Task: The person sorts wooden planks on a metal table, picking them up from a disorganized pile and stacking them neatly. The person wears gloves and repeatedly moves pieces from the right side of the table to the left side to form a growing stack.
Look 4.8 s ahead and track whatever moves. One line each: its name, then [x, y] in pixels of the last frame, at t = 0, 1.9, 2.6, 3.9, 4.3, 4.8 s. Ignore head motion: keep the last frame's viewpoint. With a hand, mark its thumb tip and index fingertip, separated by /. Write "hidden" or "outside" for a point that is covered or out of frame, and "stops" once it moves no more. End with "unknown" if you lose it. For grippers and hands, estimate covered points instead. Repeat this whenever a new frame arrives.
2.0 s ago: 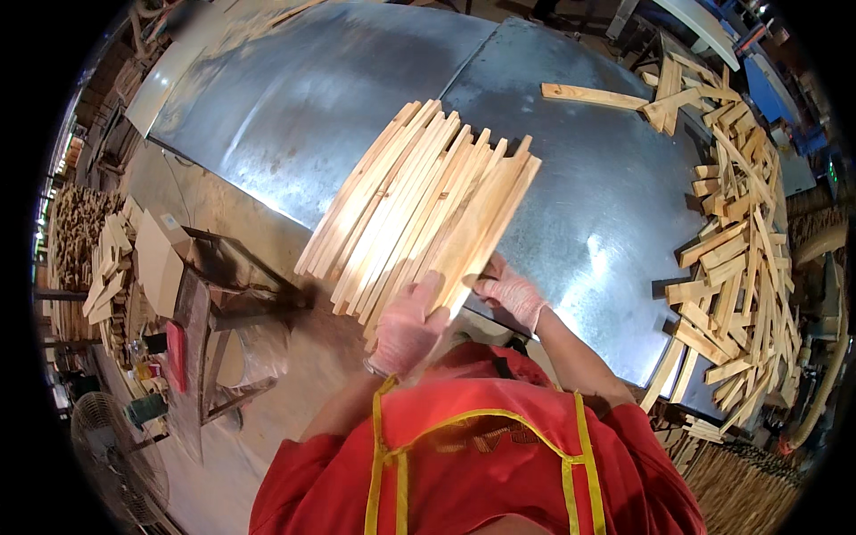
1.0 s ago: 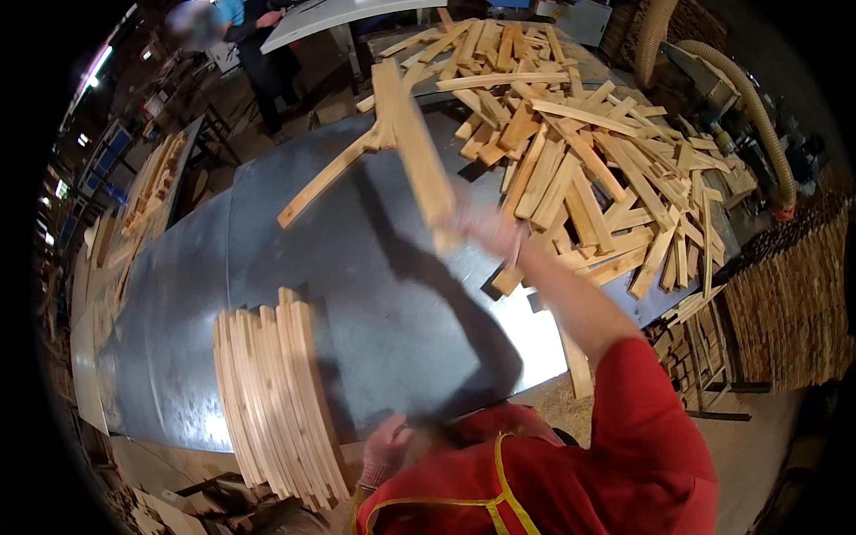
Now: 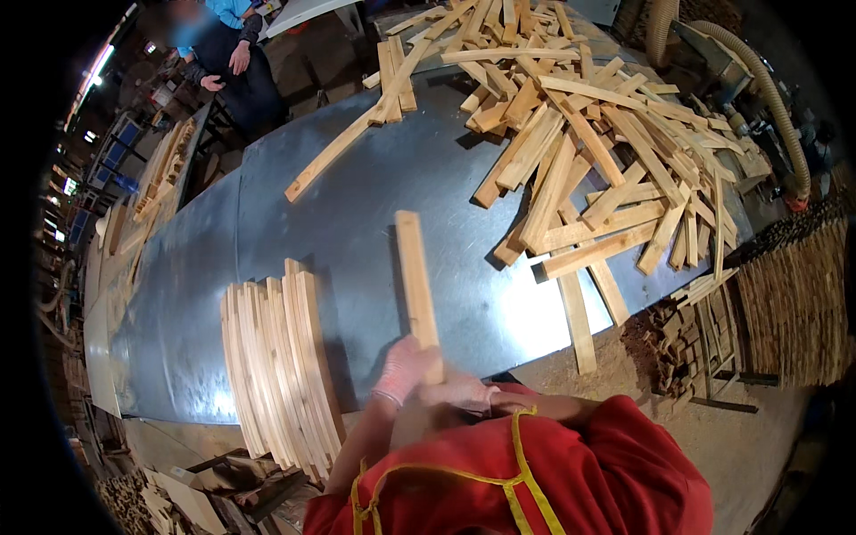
pale wooden plank: [416, 288] [354, 300] hidden hidden hidden hidden
long wooden plank: hidden [431, 302] [434, 308] [277, 348] hidden hidden
tan wooden plank: hidden [446, 215] [446, 215] [370, 327] hidden hidden
left hand: [427, 351]/[420, 350] [385, 403]/[364, 377] [367, 388]/[339, 368] [327, 416]/[316, 403] [394, 384]/[390, 360] [481, 362]/[464, 342]
right hand: [424, 384]/[420, 371] [440, 340]/[437, 322] [459, 234]/[448, 213] [360, 374]/[381, 358] [406, 370]/[400, 364] [562, 220]/[531, 202]

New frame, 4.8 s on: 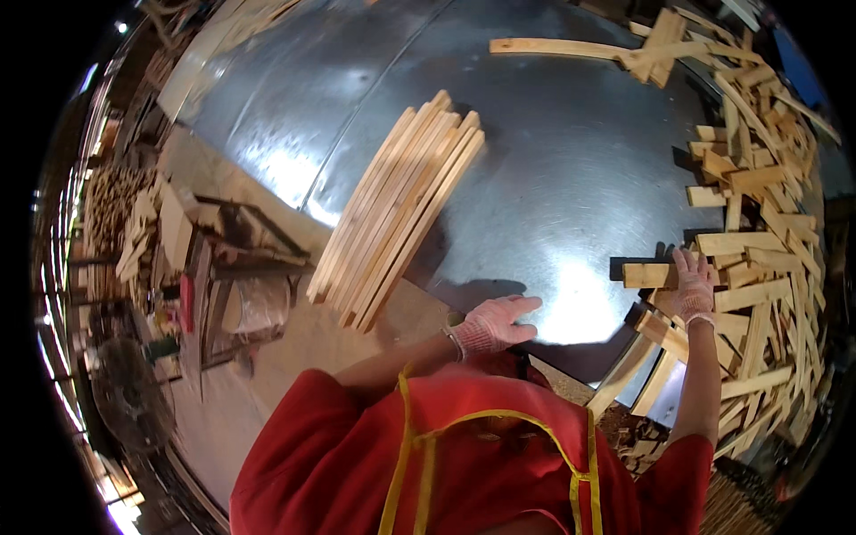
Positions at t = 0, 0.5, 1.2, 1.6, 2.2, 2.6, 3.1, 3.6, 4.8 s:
pale wooden slat: [669, 276] [580, 158] [453, 235] [441, 212] [453, 211] [453, 211] [453, 211] hidden hidden
knotty wooden plank: hidden hidden [433, 220] [436, 212] [414, 209] [422, 197] [422, 187] [621, 167] hidden
left hand: [529, 330]/[531, 299] [386, 323]/[378, 302] [378, 312]/[393, 313] [367, 320]/[375, 298] [383, 240]/[378, 228] [422, 247]/[413, 221] [440, 232]/[426, 222] [467, 162]/[461, 132] [305, 179]/[310, 180]
right hand: [684, 289]/[678, 250] [579, 193]/[590, 155] [435, 245]/[455, 234] [409, 214]/[433, 197] [483, 223]/[492, 196] [468, 125]/[489, 106] [464, 142]/[483, 111] [501, 216]/[505, 193] [325, 197]/[346, 194]

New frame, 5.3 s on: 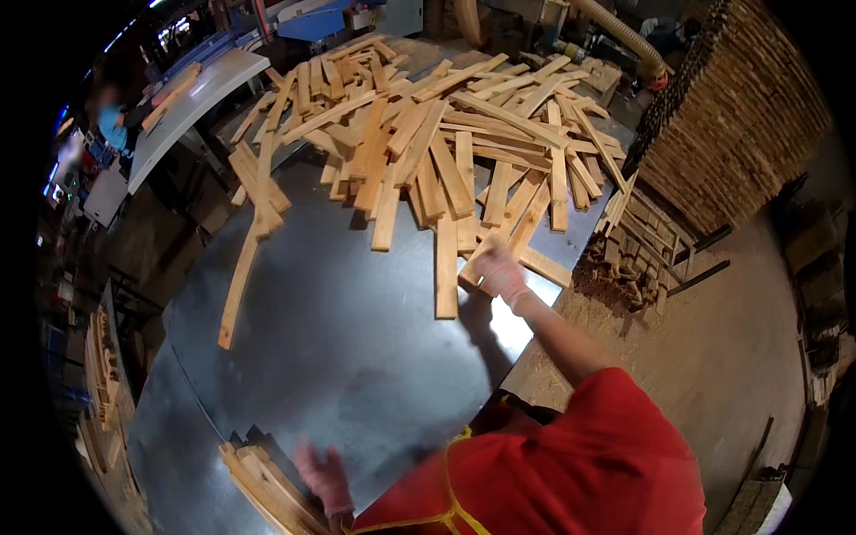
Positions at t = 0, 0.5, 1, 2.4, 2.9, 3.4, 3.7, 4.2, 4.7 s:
bunch of pale wooden slats: [515, 227] [521, 234] [440, 342] [304, 485] [324, 491] [337, 480] [334, 466] [316, 462] [314, 464]
pair of wooden slats: hidden hidden hidden [413, 412] [336, 413] [317, 456] stops
left hand: [319, 453]/[303, 442] [471, 275]/[448, 266] [440, 424]/[429, 394] [341, 517]/[315, 513] outside outside outside [378, 519]/[364, 501] [383, 519]/[359, 505]
right hand: [477, 257]/[476, 251] [515, 237]/[527, 239] [435, 405]/[429, 401] [411, 394]/[398, 398] [330, 416]/[333, 412] [324, 476]/[317, 455] stops

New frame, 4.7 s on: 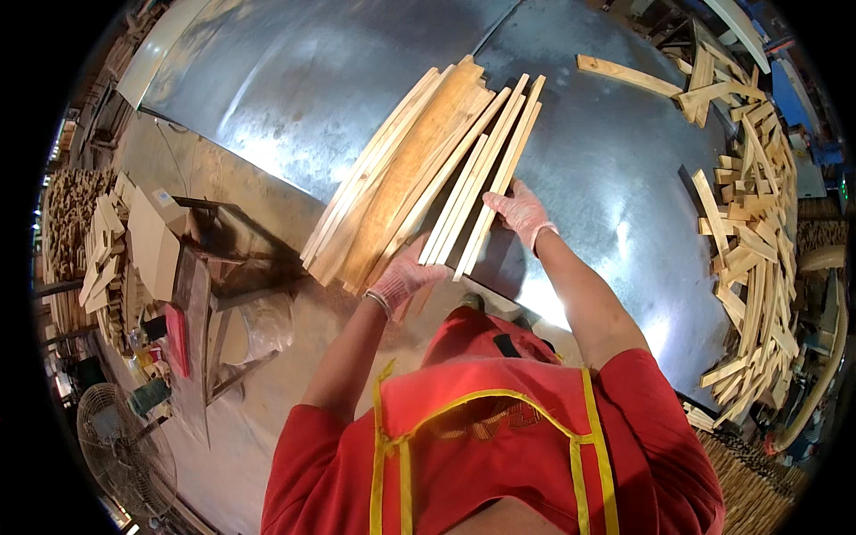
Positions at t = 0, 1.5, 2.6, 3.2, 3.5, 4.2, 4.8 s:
bunch of tan planks: hidden [618, 232] [503, 166] [503, 166] [503, 166] hidden hidden
narrow wooden slat: hidden hidden [765, 274] [630, 243] [534, 187] [765, 210] [765, 210]
bunch of long wooden planks: hidden hidden hidden hidden hidden [737, 222] [748, 241]
left hand: [448, 273]/[441, 236] [551, 254]/[556, 255] [623, 306]/[616, 289] [537, 231]/[527, 217] [443, 208]/[445, 179] [736, 192]/[721, 162] [734, 250]/[731, 209]
right hand: [485, 196]/[502, 181] [564, 292]/[570, 263] [730, 252]/[722, 247] [627, 298]/[629, 274] [646, 303]/[644, 285] [751, 246]/[745, 241] [750, 243]/[744, 230]

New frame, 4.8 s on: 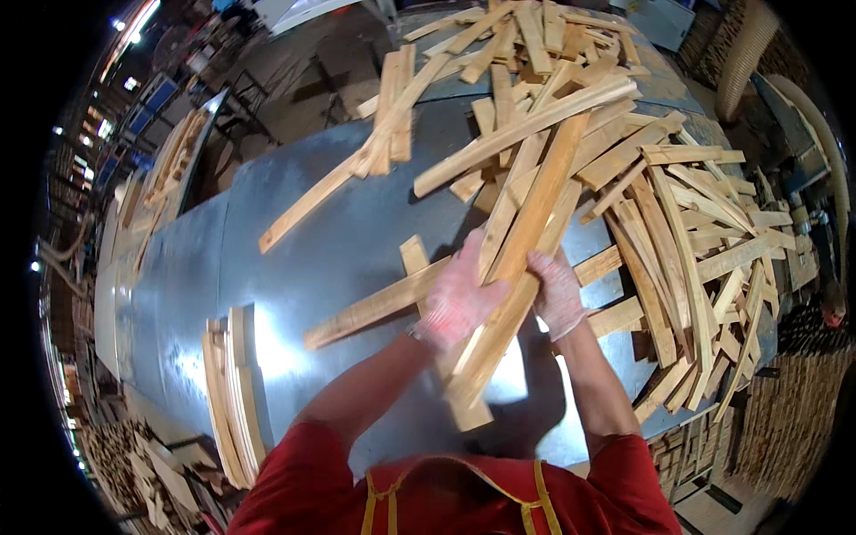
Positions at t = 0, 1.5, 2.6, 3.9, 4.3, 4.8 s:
bunch of long wooden planks: [522, 254] [352, 431] stops
straight pale plank: hidden [291, 368] [275, 394] [254, 415] hidden hidden
wood-grained plank: [522, 131] [275, 341] [266, 402] [244, 425] hidden hidden
short pale plank: hidden hidden hidden [353, 399] [270, 396] [265, 420]
thin wooden plank: hidden hidden hidden hidden [354, 363] [377, 361]
left hand: [507, 288]/[472, 235] [317, 430]/[315, 420] [302, 448]/[292, 436] [294, 476]/[274, 455] [296, 449]/[286, 427] [277, 458]/[256, 442]
right hand: [530, 252]/[532, 225] [322, 311]/[308, 279] [298, 393]/[298, 363] [348, 411]/[360, 387] [288, 409]/[306, 377] [396, 366]/[409, 332]

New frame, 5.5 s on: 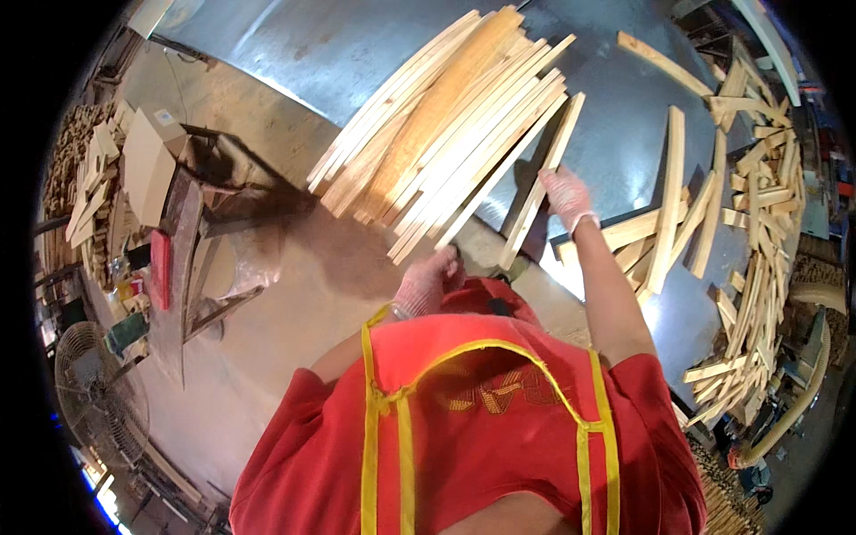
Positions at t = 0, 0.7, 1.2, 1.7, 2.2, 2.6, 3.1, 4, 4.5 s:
thin wooden plank: [503, 167] [546, 141] [546, 155] [506, 167] [506, 167] [486, 165] [524, 138] hidden hidden
short knotty plank: [543, 177] [549, 162] [556, 185] [544, 180] [518, 186] [514, 181] [545, 174] [787, 167] hidden
long tan plank: [622, 233] [622, 233] [622, 233] [622, 233] [622, 233] [622, 233] [622, 233] [622, 233] [639, 220]
left hand: [450, 255]/[459, 263] [533, 224]/[508, 187] [507, 228]/[498, 219] [497, 285]/[494, 262] [409, 247]/[414, 251] [416, 256]/[417, 248] [444, 272]/[450, 248] [528, 283]/[548, 242] [575, 257]/[575, 227]
right hand: [543, 170]/[550, 175] [540, 172]/[547, 177] [554, 182]/[552, 188] [528, 195]/[517, 183] [506, 174]/[509, 180] [496, 177]/[500, 185] [533, 166]/[525, 171] [789, 210]/[781, 199] [665, 258]/[676, 234]

